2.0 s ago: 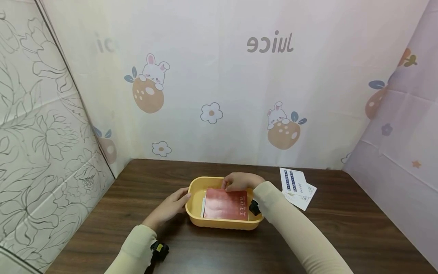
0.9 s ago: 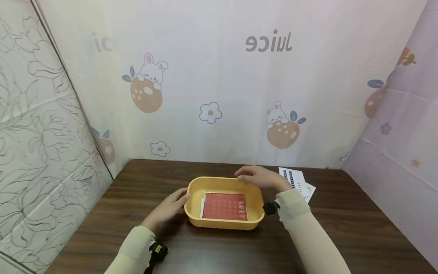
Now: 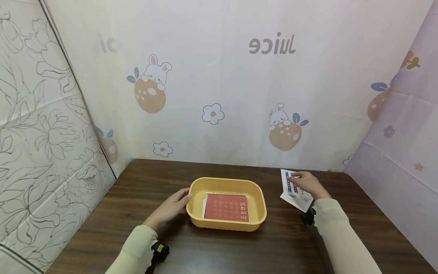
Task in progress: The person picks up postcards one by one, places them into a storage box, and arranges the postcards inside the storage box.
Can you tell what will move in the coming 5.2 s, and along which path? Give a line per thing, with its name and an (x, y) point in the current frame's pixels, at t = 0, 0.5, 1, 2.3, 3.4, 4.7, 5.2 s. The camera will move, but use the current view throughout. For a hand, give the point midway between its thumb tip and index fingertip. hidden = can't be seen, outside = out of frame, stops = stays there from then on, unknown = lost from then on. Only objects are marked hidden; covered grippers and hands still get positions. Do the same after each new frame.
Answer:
white postcard with blue text stripes: (294, 184) (295, 185) (295, 184) (296, 183) hidden (263, 167) (243, 177)
right hand: (298, 178) (310, 184) (309, 189) (308, 189) unknown

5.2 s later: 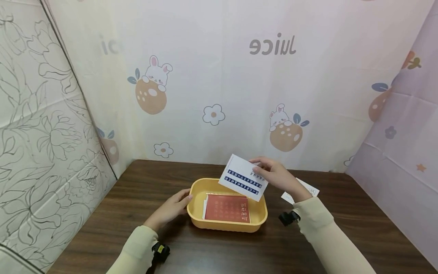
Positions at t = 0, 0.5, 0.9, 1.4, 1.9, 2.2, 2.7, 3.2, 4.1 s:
white postcard with blue text stripes: (244, 177) (236, 187) (231, 197) (227, 203) (227, 205) stops
right hand: (258, 167) (247, 176) (238, 185) (234, 191) (232, 193) (232, 192) (241, 187) (265, 182) (310, 200)

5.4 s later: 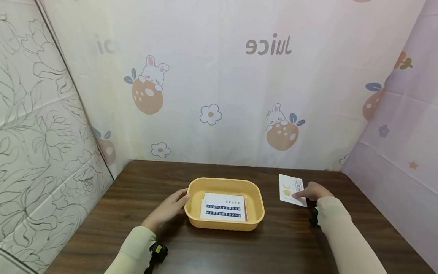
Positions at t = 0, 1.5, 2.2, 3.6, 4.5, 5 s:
white postcard with yellow moon drawings: (292, 190) (291, 190) (291, 191) (269, 176) (239, 185) (228, 196)
right hand: (310, 194) (307, 192) (310, 189) (286, 165) (251, 174) (239, 184)

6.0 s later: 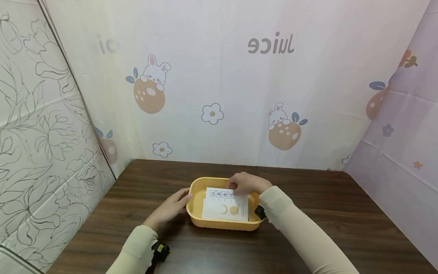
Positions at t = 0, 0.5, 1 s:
right hand: (238, 193) (236, 194) (246, 187)

